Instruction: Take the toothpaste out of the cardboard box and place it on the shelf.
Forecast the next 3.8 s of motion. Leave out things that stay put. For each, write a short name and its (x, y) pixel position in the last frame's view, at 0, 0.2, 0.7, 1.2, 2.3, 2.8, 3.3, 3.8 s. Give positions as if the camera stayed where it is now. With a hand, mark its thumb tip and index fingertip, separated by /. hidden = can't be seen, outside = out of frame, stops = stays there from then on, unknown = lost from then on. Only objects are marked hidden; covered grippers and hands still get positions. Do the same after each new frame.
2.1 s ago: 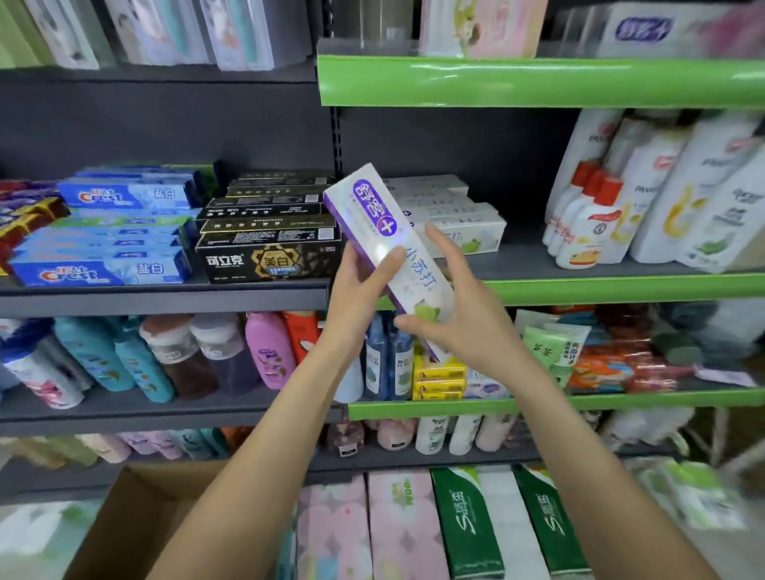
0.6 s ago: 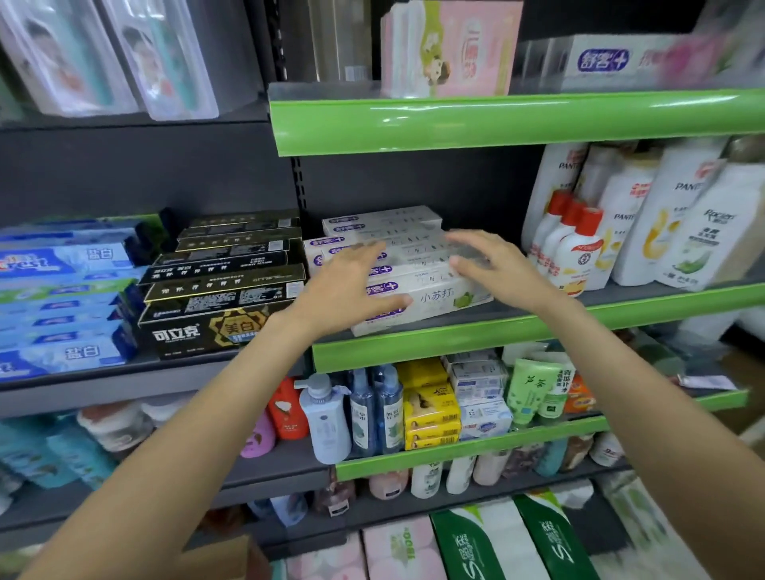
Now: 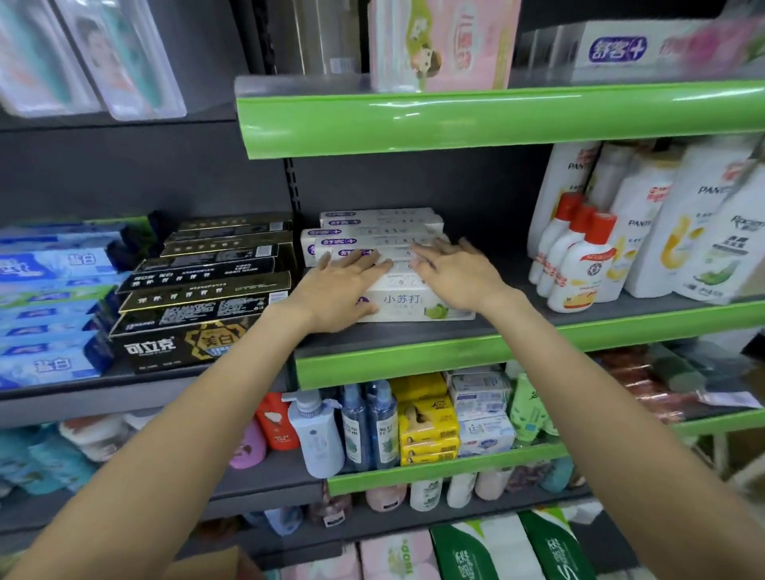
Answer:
left hand: (379, 301)/(391, 253) (387, 295)/(394, 249) (401, 296)/(389, 251) (402, 293)/(383, 262) (393, 295)/(365, 251) (395, 297)/(366, 253) (413, 298)/(377, 237) (413, 298)/(378, 239)
right hand: (413, 259)/(408, 243) (415, 251)/(408, 237) (377, 246)/(377, 225) (386, 239)/(399, 222) (423, 272)/(438, 235) (422, 291)/(443, 242) (386, 231)/(401, 207) (390, 229)/(400, 209)

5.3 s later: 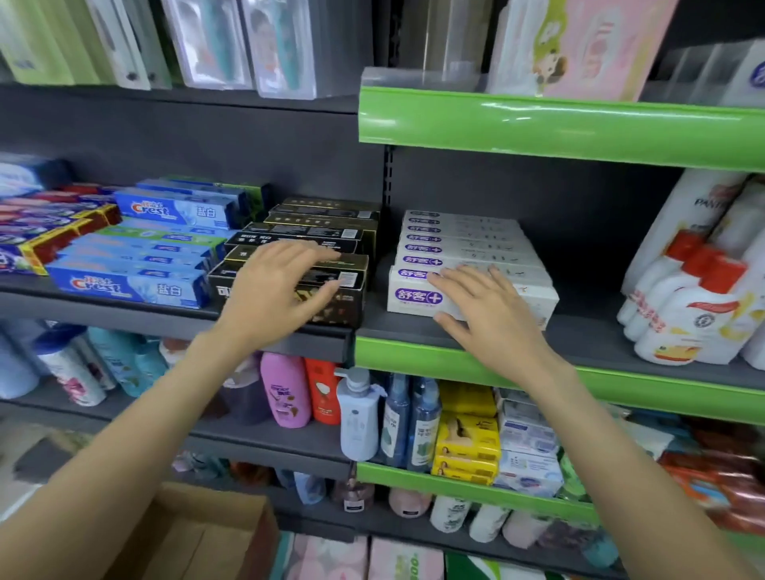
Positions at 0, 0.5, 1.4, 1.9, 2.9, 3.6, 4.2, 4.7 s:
left hand: (337, 280)/(332, 256) (311, 302)/(312, 256) (258, 300)/(253, 221) (255, 286)/(267, 227) (311, 218)/(296, 197) (255, 253)/(288, 217) (264, 303)/(285, 238) (296, 222)/(291, 206)
right hand: (435, 312)/(431, 272) (411, 290)/(405, 263) (280, 271)/(322, 245) (309, 221)/(334, 205) (317, 217)/(348, 205) (282, 278)/(329, 231) (301, 241)/(341, 220) (328, 222)/(359, 213)

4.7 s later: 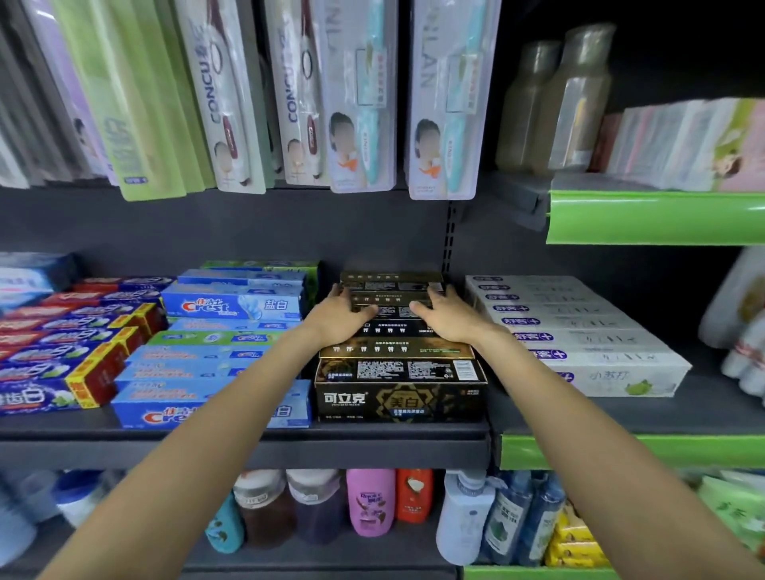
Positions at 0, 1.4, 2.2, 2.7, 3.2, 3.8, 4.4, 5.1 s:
left hand: (379, 305)/(359, 285) (384, 398)/(352, 321) (217, 412)/(217, 373) (167, 414)/(184, 346) (198, 408)/(214, 342) (191, 408)/(214, 341) (214, 301)/(203, 249) (234, 296)/(232, 257)
right hand: (409, 301)/(429, 285) (413, 390)/(451, 332) (286, 428)/(285, 377) (185, 399)/(224, 349) (241, 342)/(282, 313) (243, 332)/(273, 314) (244, 308)/(278, 249) (253, 301)/(287, 259)

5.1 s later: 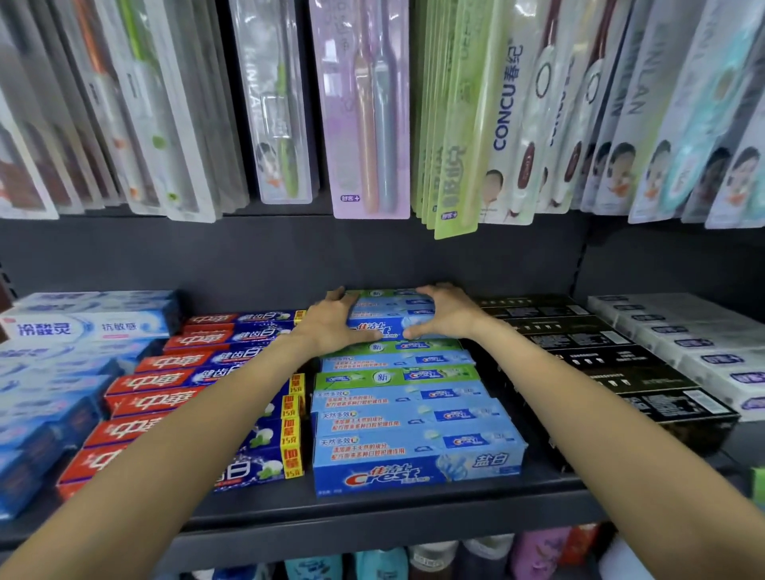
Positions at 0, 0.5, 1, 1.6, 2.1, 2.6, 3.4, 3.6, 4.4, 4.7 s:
left hand: (382, 331)/(361, 287) (371, 332)/(351, 290) (375, 333)/(350, 289) (369, 338)/(335, 291) (377, 333)/(341, 285) (373, 333)/(335, 287) (364, 362)/(327, 318) (365, 363)/(326, 320) (362, 361)/(320, 311) (402, 503)/(347, 373)
right hand: (400, 335)/(416, 287) (416, 286)/(439, 277) (416, 295)/(442, 295) (418, 295)/(449, 291) (418, 296)/(448, 292) (415, 297)/(443, 291) (442, 350)/(455, 308) (440, 352)/(448, 318) (438, 358)/(454, 321) (463, 490)/(483, 396)

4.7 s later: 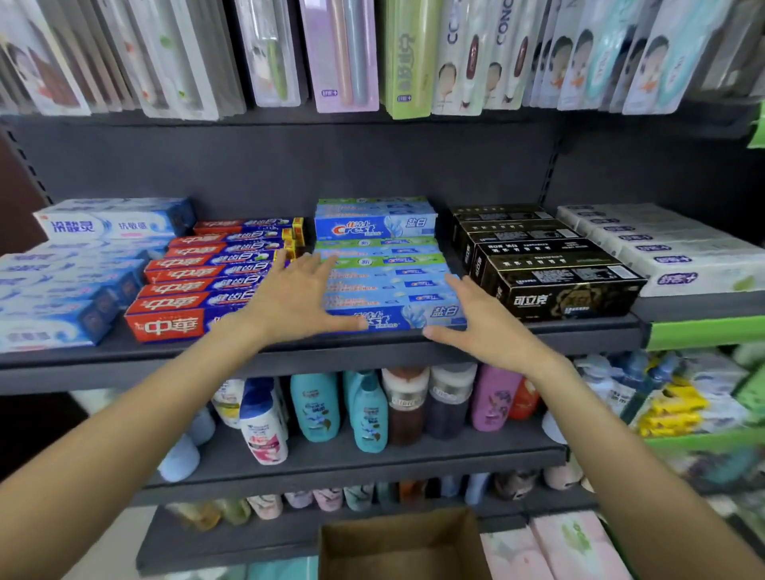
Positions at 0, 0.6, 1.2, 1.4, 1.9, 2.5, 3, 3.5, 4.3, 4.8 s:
left hand: (371, 327)/(335, 253) (365, 332)/(326, 264) (366, 331)/(320, 270) (364, 330)/(321, 269) (388, 331)/(370, 270) (403, 322)/(381, 268) (384, 310)/(366, 269) (202, 330)/(197, 258) (204, 329)/(188, 263) (215, 310)/(208, 246)
right hand: (421, 330)/(444, 271) (401, 323)/(431, 266) (407, 317)/(430, 261) (410, 317)/(432, 262) (421, 328)/(421, 302) (444, 316)/(421, 303) (414, 307)/(404, 295) (228, 308)/(267, 260) (219, 309)/(236, 263) (218, 280)/(243, 250)

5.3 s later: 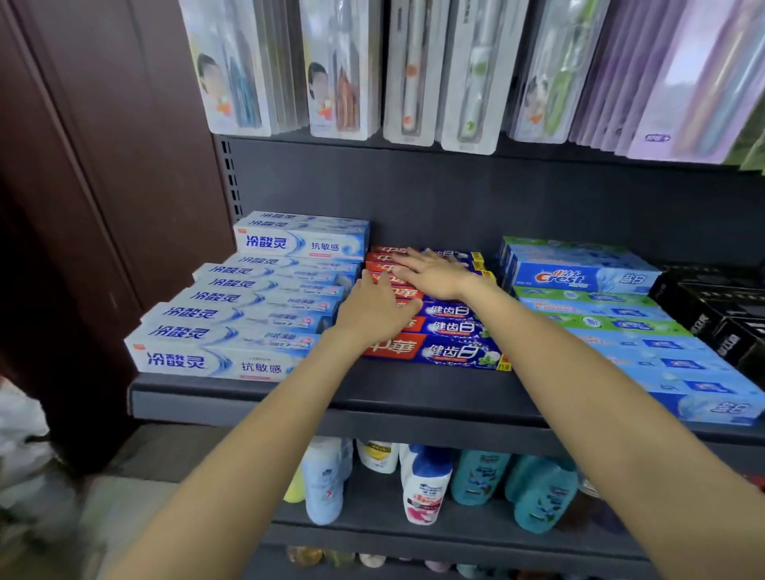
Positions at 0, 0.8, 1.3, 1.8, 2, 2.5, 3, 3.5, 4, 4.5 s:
left hand: (418, 296)/(383, 267) (423, 273)/(392, 260) (425, 272)/(392, 246) (427, 264)/(401, 253) (437, 297)/(399, 269) (452, 339)/(405, 279) (441, 348)/(405, 282) (443, 346)/(405, 282) (398, 331)/(398, 309) (219, 375)/(207, 312)
right hand: (393, 269)/(394, 256) (435, 265)/(453, 251) (433, 265)/(450, 250) (462, 288)/(476, 263) (458, 302)/(482, 281) (452, 301)/(476, 279) (457, 299)/(472, 279) (455, 297)/(464, 280) (428, 347)/(427, 348) (270, 380)/(287, 314)

